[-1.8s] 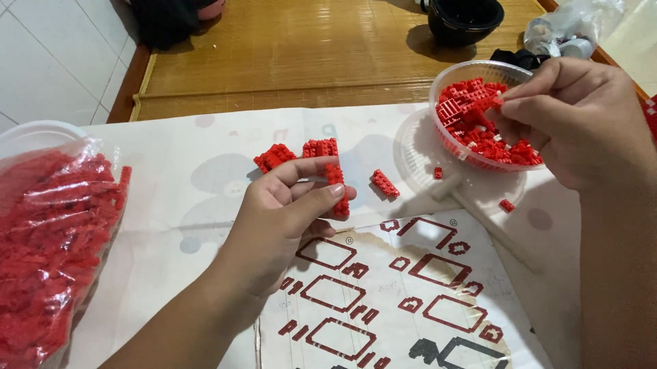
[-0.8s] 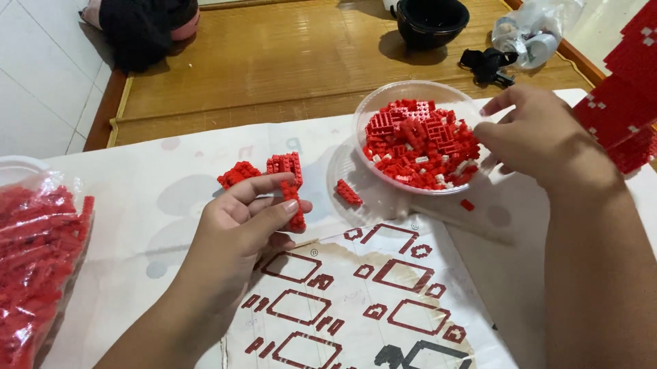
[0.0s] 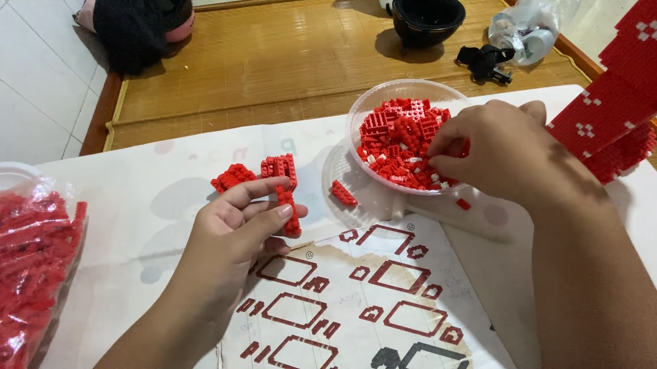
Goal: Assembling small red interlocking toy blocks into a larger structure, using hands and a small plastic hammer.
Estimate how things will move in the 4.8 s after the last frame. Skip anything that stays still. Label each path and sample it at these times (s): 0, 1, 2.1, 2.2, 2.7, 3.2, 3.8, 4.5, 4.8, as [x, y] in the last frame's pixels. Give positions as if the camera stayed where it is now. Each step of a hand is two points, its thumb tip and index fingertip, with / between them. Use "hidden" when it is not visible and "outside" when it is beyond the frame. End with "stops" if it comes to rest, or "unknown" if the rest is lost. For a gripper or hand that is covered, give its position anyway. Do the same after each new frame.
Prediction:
long red block assembly: [288, 211] [290, 213] [291, 213] [292, 213] [292, 213] [301, 208] [307, 200] [304, 196] [304, 194]
tiny red block: hidden hidden hidden hidden [408, 146] [374, 171] [329, 204] [330, 208] [332, 202]
left hand: [290, 205]/[289, 185] [291, 206]/[293, 184] [292, 206]/[293, 186] [292, 206]/[295, 184] [291, 207]/[293, 186] [297, 208]/[300, 181] [293, 213]/[298, 177] stops
right hand: [437, 163]/[432, 165] [412, 159]/[402, 155] [416, 165]/[407, 162] [419, 164]/[408, 165] [418, 147]/[416, 140] [325, 221]/[324, 210] [332, 208]/[326, 192] [327, 207]/[328, 198] [332, 212]/[338, 195]

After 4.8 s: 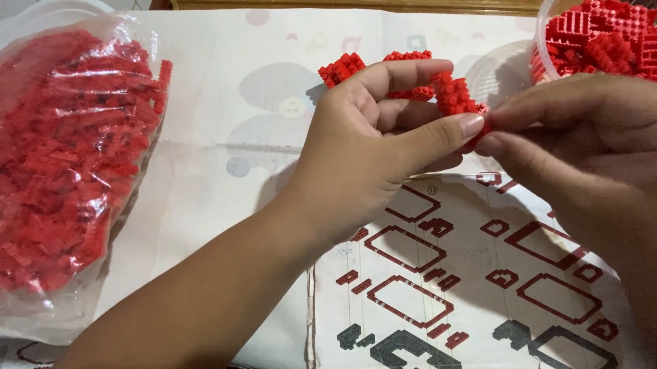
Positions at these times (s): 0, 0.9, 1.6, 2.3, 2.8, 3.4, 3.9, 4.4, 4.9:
tiny red block: [485, 128] [483, 123] [499, 117] stops
left hand: [474, 122]/[453, 72] [474, 125]/[450, 74] [460, 98]/[448, 62] [465, 106]/[440, 71] [471, 107]/[443, 71] [476, 118]/[447, 77] [480, 122]/[450, 82] [470, 106]/[443, 76] [474, 111]/[446, 77]
right hand: [478, 142]/[499, 118] [481, 136]/[496, 113] [493, 118]/[512, 103] [494, 114]/[512, 102] [501, 116]/[513, 103] [499, 113]/[512, 105] [503, 111]/[508, 110] [510, 118]/[516, 107] [512, 119]/[514, 105]

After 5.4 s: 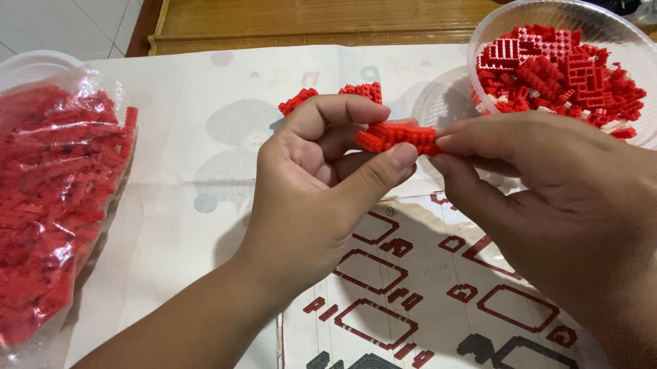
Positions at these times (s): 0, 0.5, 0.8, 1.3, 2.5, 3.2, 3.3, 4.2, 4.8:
tiny red block: [435, 147] [435, 151] [435, 149] [437, 150] [438, 152] [438, 153] [439, 154] [440, 155] [463, 148]
left hand: [410, 156]/[383, 118] [405, 149]/[384, 115] [403, 146]/[382, 115] [408, 152]/[383, 118] [408, 152]/[386, 117] [413, 160]/[387, 121] [414, 163]/[388, 123] [413, 162]/[386, 124] [390, 144]/[372, 109]
right hand: [443, 144]/[443, 136] [447, 150]/[445, 141] [446, 152]/[444, 140] [449, 150]/[447, 138] [448, 156]/[446, 141] [447, 154]/[449, 140] [446, 151]/[447, 142] [449, 154]/[447, 143] [457, 158]/[482, 148]

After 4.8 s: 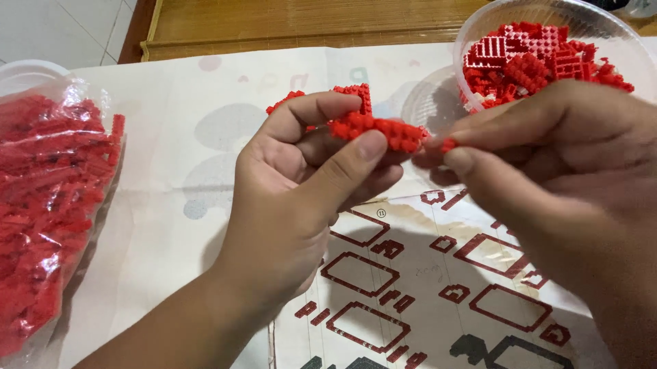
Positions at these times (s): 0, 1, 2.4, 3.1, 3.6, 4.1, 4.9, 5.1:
long red block assembly: [378, 131] [388, 139] [394, 156] [390, 154] [387, 155] [375, 145] [386, 155] [392, 152]
tiny red block: [449, 146] [433, 143] [449, 180] hidden hidden hidden hidden hidden
left hand: [373, 143]/[357, 109] [382, 153]/[356, 132] [391, 182]/[354, 133] [391, 171]/[360, 134] [392, 167]/[361, 138] [374, 141]/[346, 137] [388, 159]/[350, 148] [390, 163]/[351, 148]
right hand: [443, 156]/[467, 145] [434, 156]/[442, 130] [459, 166]/[464, 163] [453, 165]/[445, 167] [456, 167]/[439, 163] [434, 172]/[424, 149] [419, 177]/[431, 157] [419, 158]/[449, 138]

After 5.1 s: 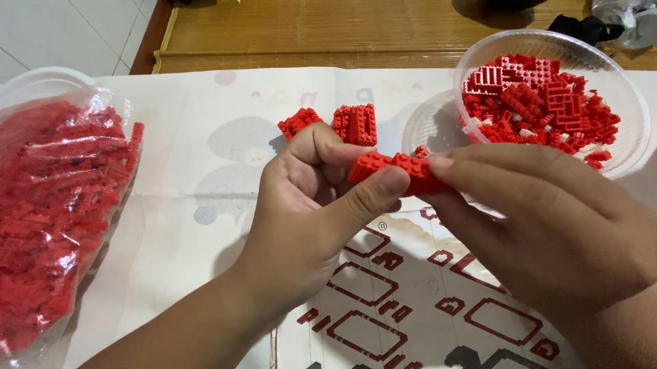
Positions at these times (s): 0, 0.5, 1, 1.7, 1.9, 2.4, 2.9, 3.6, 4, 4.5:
long red block assembly: [396, 172] [394, 176] [404, 184] [376, 152] [378, 156] [392, 165] [389, 187] [378, 200] stops
left hand: [394, 182]/[358, 166] [396, 183]/[360, 166] [401, 194]/[352, 182] [375, 159]/[372, 116] [375, 164]/[379, 142] [397, 174]/[398, 149] [407, 198]/[413, 167] [402, 214]/[415, 186] [399, 218]/[371, 167] [401, 220]/[369, 170]
right hand: [421, 178]/[448, 162] [422, 196]/[448, 176] [426, 196]/[474, 174] [470, 146]/[483, 136] [492, 168]/[510, 197] [433, 195]/[409, 178] [421, 202]/[408, 189] [408, 219]/[410, 221] [408, 222]/[416, 223] [409, 225]/[418, 228]

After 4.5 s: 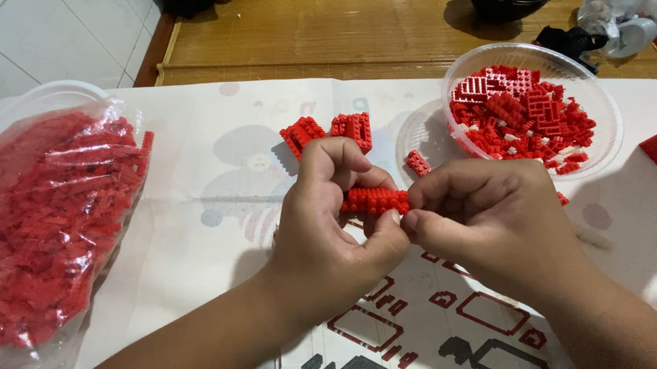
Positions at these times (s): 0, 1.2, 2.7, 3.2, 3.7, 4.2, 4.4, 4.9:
long red block assembly: [375, 201] [393, 224] [395, 247] [371, 195] [370, 196] [364, 193] stops
small white plastic hammer: [587, 236] [587, 236] [587, 236] [587, 236] [513, 202] [439, 192] [435, 192] [421, 200]
left hand: [395, 216]/[365, 171] [404, 244]/[405, 201] [423, 262]/[408, 223] [396, 206]/[380, 177] [376, 207]/[377, 189] [363, 202]/[366, 199] [361, 206]/[366, 200] [371, 196]/[361, 204]
right hand: [403, 222]/[411, 224] [431, 231]/[458, 189] [425, 229]/[438, 224] [527, 221]/[547, 213] [546, 225]/[555, 236] [466, 209]/[463, 206] [471, 199]/[466, 201] [466, 211]/[466, 214]

